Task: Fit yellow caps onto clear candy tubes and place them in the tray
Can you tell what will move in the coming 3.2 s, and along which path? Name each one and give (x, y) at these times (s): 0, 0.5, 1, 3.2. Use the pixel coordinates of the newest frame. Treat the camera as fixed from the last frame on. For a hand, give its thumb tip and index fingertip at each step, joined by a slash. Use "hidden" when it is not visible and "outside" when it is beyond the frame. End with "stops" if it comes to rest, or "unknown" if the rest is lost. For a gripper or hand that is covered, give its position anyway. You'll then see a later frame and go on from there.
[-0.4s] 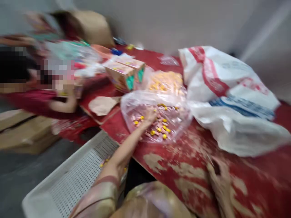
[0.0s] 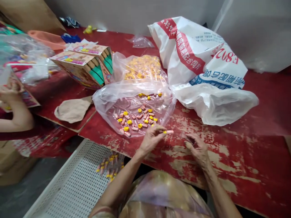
yellow cap with pink candy: (167, 132) (175, 140) (181, 146) hidden
clear candy tube: (187, 138) (188, 141) (187, 148) hidden
left hand: (165, 133)/(165, 131) (175, 143)/(171, 137) (181, 151)/(187, 147) (139, 96)/(139, 96)
right hand: (186, 142)/(186, 136) (188, 143)/(193, 137) (184, 148)/(185, 147) (215, 113)/(219, 113)

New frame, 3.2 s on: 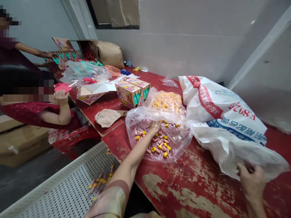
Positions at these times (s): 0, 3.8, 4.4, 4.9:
clear candy tube: hidden (217, 194) (212, 183) (206, 184)
left hand: (161, 121)/(160, 121) (165, 122)/(164, 126) (187, 170)/(183, 165) (190, 174)/(186, 171)
right hand: (236, 160)/(241, 162) (212, 192)/(211, 182) (209, 182)/(212, 179) (208, 189)/(208, 184)

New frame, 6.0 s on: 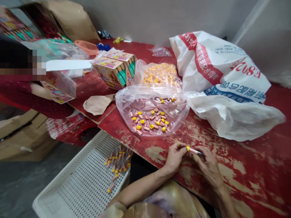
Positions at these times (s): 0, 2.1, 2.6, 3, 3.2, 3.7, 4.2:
yellow cap with pink candy: (189, 148) (196, 142) stops
yellow cap with pink candy: hidden hidden hidden (176, 132) (187, 137) (194, 145) (192, 149)
clear candy tube: hidden hidden hidden hidden (233, 145) (207, 148) hidden
left hand: (188, 149)/(188, 147) (161, 98)/(159, 100) (158, 105)/(159, 104) (175, 133)/(172, 131) (186, 140)/(181, 135) (194, 148)/(191, 145) (183, 149)/(190, 147)

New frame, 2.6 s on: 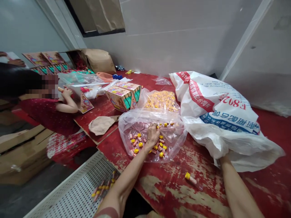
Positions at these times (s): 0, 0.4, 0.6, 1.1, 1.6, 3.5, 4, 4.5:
yellow cap with pink candy: hidden (172, 159) (183, 165) (191, 177) (190, 181) (194, 163) stops
clear candy tube: hidden hidden (231, 179) (204, 180) hidden (199, 169) stops
left hand: (158, 129)/(158, 127) (172, 160)/(170, 157) (183, 169)/(179, 163) (192, 180)/(190, 176) (181, 180)/(189, 179) (179, 173)/(178, 172) (181, 179)/(180, 173) (180, 177)/(177, 171)

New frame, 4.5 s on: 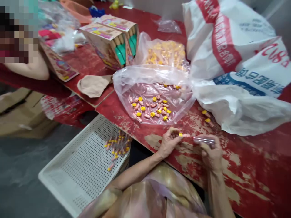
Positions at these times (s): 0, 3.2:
yellow cap with pink candy: (183, 135) (210, 127)
clear candy tube: (204, 140) (214, 132)

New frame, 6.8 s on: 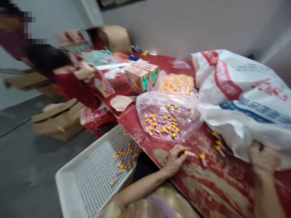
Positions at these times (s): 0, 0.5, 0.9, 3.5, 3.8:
yellow cap with pink candy: (188, 153) (197, 161) hidden (218, 151) (218, 151)
clear candy tube: hidden (206, 169) hidden (221, 159) (221, 159)
left hand: (188, 155)/(189, 152) (195, 161)/(195, 159) (188, 160)/(193, 164) (194, 161)/(197, 157) (196, 162)/(196, 158)
right hand: (252, 138)/(250, 139) (203, 166)/(201, 161) (194, 165)/(191, 166) unknown

